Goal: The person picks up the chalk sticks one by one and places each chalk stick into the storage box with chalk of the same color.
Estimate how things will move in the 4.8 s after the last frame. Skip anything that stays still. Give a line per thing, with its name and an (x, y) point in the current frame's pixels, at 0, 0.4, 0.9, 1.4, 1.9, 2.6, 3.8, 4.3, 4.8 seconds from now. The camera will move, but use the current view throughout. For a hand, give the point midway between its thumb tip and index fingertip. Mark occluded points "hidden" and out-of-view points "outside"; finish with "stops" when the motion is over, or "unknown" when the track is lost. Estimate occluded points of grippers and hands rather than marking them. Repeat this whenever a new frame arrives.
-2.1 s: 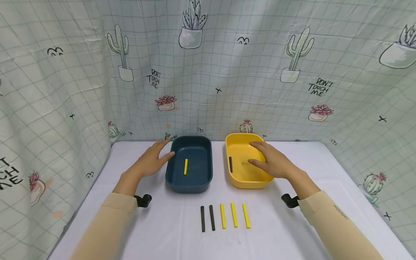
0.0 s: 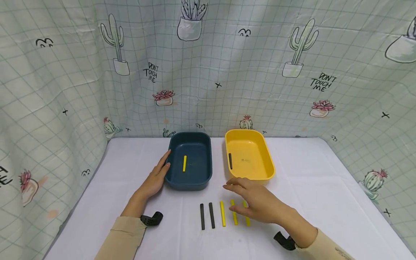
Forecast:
yellow chalk stick: (223, 214) (223, 214) (223, 214) (223, 216) (222, 216) (221, 206) (214, 183) (212, 175) (210, 168)
right hand: (228, 197) (224, 206) (221, 212) (221, 214) (221, 213) (221, 205) (214, 182) (212, 174) (210, 167)

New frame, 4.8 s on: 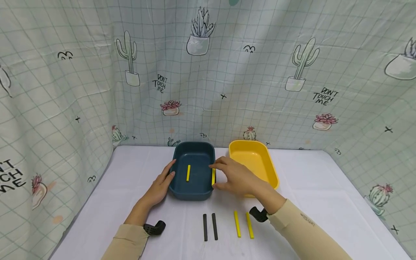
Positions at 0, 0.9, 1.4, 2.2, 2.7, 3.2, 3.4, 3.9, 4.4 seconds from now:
yellow chalk stick: (213, 176) (207, 169) (203, 169) (197, 169) (195, 169) stops
right hand: (213, 176) (207, 169) (203, 169) (197, 168) (195, 169) stops

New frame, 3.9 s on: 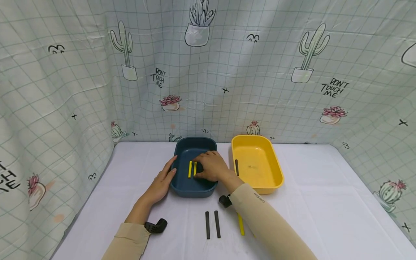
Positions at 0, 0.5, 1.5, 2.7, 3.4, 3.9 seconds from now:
right hand: (196, 168) (196, 168) (195, 168) (196, 163) (200, 162) (205, 165)

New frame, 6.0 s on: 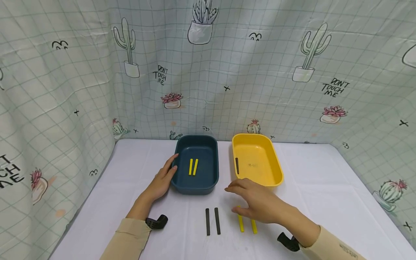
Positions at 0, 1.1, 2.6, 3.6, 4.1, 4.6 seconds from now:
yellow chalk stick: (241, 221) (241, 221) (240, 220) (231, 208) (227, 196) (221, 183)
right hand: (230, 199) (236, 219) (237, 219) (229, 207) (226, 196) (220, 182)

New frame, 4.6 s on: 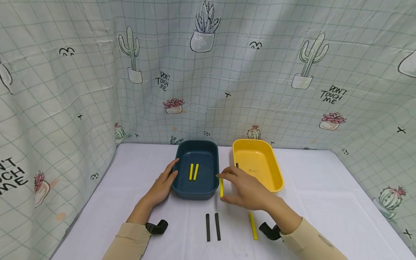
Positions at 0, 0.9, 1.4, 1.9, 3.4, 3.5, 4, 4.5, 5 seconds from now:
yellow chalk stick: (222, 188) (211, 172) (207, 171) (204, 171) stops
right hand: (220, 187) (210, 172) (207, 170) (204, 170) stops

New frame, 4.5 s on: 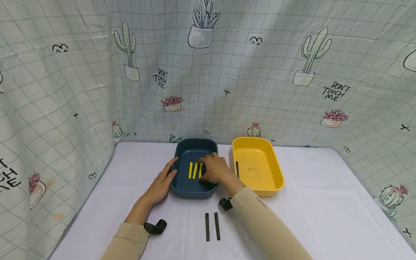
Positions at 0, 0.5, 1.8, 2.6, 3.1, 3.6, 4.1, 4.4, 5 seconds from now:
right hand: (200, 170) (200, 170) (201, 166) (209, 169) (214, 174) (222, 182) (228, 191) (232, 197) (242, 210)

